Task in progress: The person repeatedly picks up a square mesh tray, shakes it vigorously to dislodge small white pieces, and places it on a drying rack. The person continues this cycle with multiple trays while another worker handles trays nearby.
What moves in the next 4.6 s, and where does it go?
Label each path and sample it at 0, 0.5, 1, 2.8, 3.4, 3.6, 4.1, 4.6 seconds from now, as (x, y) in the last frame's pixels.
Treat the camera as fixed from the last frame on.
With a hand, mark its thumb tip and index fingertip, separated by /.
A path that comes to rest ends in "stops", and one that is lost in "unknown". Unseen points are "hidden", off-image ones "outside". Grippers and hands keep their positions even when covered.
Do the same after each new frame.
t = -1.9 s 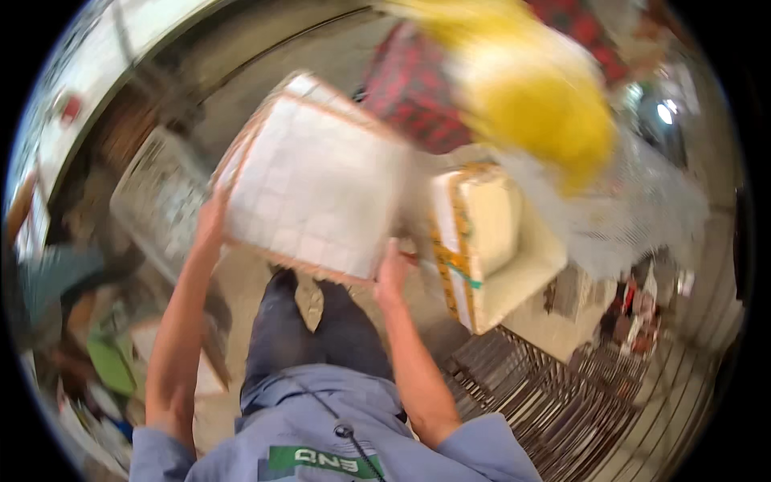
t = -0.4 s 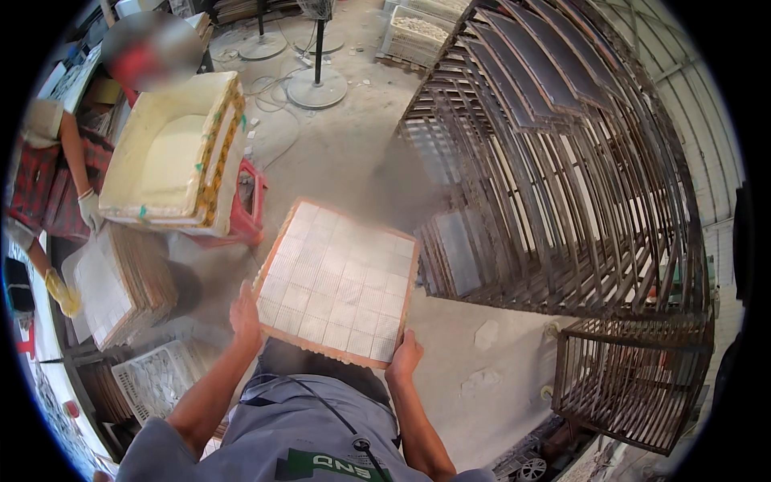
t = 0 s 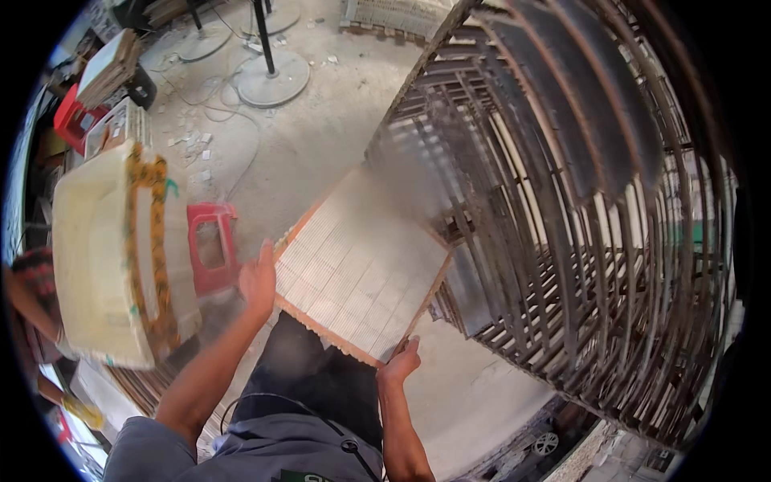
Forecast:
square mesh-covered white tile tray: (361, 265) (390, 200) (413, 172) (447, 161) stops
left hand: (269, 245)/(267, 264) (329, 158)/(322, 179) (366, 118)/(362, 140) (359, 169)/(360, 168) (262, 372)/(262, 363) (254, 386)/(255, 378) (219, 443)/(217, 437) (218, 460)/(215, 454)
right hand: (418, 339)/(402, 336) (424, 289)/(411, 282) (442, 252)/(435, 247) (459, 260)/(449, 261) (318, 288)/(316, 291) (276, 310)/(276, 305) (212, 397)/(215, 390) (169, 376)/(169, 363)

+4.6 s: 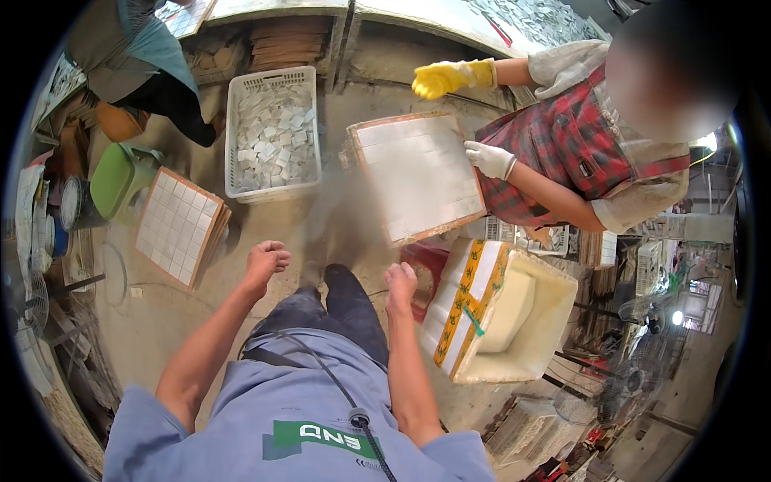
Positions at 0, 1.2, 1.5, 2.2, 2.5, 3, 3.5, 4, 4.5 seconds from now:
square mesh-covered white tile tray: (417, 176) (413, 173) (413, 172) (414, 170) (416, 181) (351, 320) (393, 439) (432, 450) (439, 458)
left hand: (279, 257)/(283, 248) (351, 140)/(355, 130) (378, 123)/(360, 130) (369, 108)/(357, 127) (351, 110)/(340, 133) (279, 224)/(281, 221) (415, 385)/(396, 373) (461, 413)/(447, 404) (466, 432)/(456, 421)
right hand: (392, 266)/(397, 260) (412, 256)/(400, 260) (431, 253)/(416, 250) (429, 260)/(417, 255) (419, 283)/(402, 274) (337, 384)/(317, 377) (318, 457)/(318, 445) (357, 457)/(357, 445) (373, 462)/(377, 452)

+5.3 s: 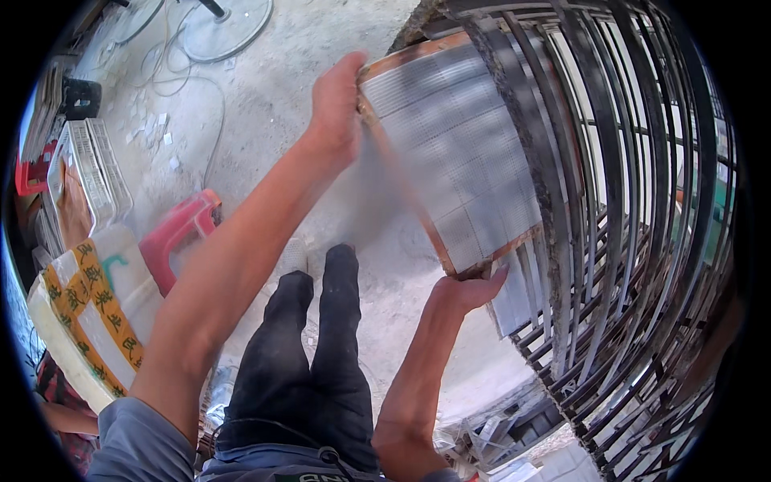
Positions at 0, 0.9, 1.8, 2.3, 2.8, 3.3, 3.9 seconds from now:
square mesh-covered white tile tray: (460, 154) (501, 133) (454, 143) stops
left hand: (361, 49)/(372, 58) (426, 62)/(416, 56) (303, 354)/(304, 341) (279, 419)/(278, 410) (266, 449)/(262, 443) (271, 454)/(267, 446) (235, 445)/(229, 439)
right hand: (510, 269)/(491, 247) (540, 236)/(529, 220) (346, 317)/(342, 315) (262, 378)/(269, 371) (246, 426)/(251, 418) (224, 421)/(230, 413) (209, 404)/(207, 399)

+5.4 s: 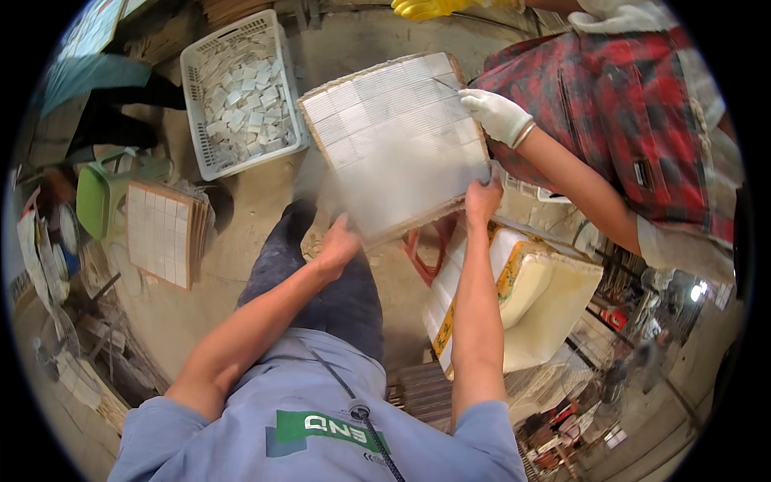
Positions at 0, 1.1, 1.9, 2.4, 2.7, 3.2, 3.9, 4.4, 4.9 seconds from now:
square mesh-covered white tile tray: (395, 145) (399, 149) (382, 183) (356, 314) (377, 397) (371, 433) stops
left hand: (350, 239)/(352, 220) (355, 229)/(349, 225) (298, 219)/(318, 216) (260, 285)/(271, 286) (326, 344)/(320, 337) (375, 389)/(366, 382) (398, 396)/(390, 388) (396, 399)/(389, 392) (402, 413)/(402, 405)
right hand: (481, 180)/(496, 166) (503, 167)/(495, 172) (494, 207)/(475, 203) (406, 384)/(397, 365) (364, 432)/(360, 412) (315, 425)/(314, 414) (307, 410)/(312, 399) (312, 414)/(318, 405) (317, 417)/(322, 413)

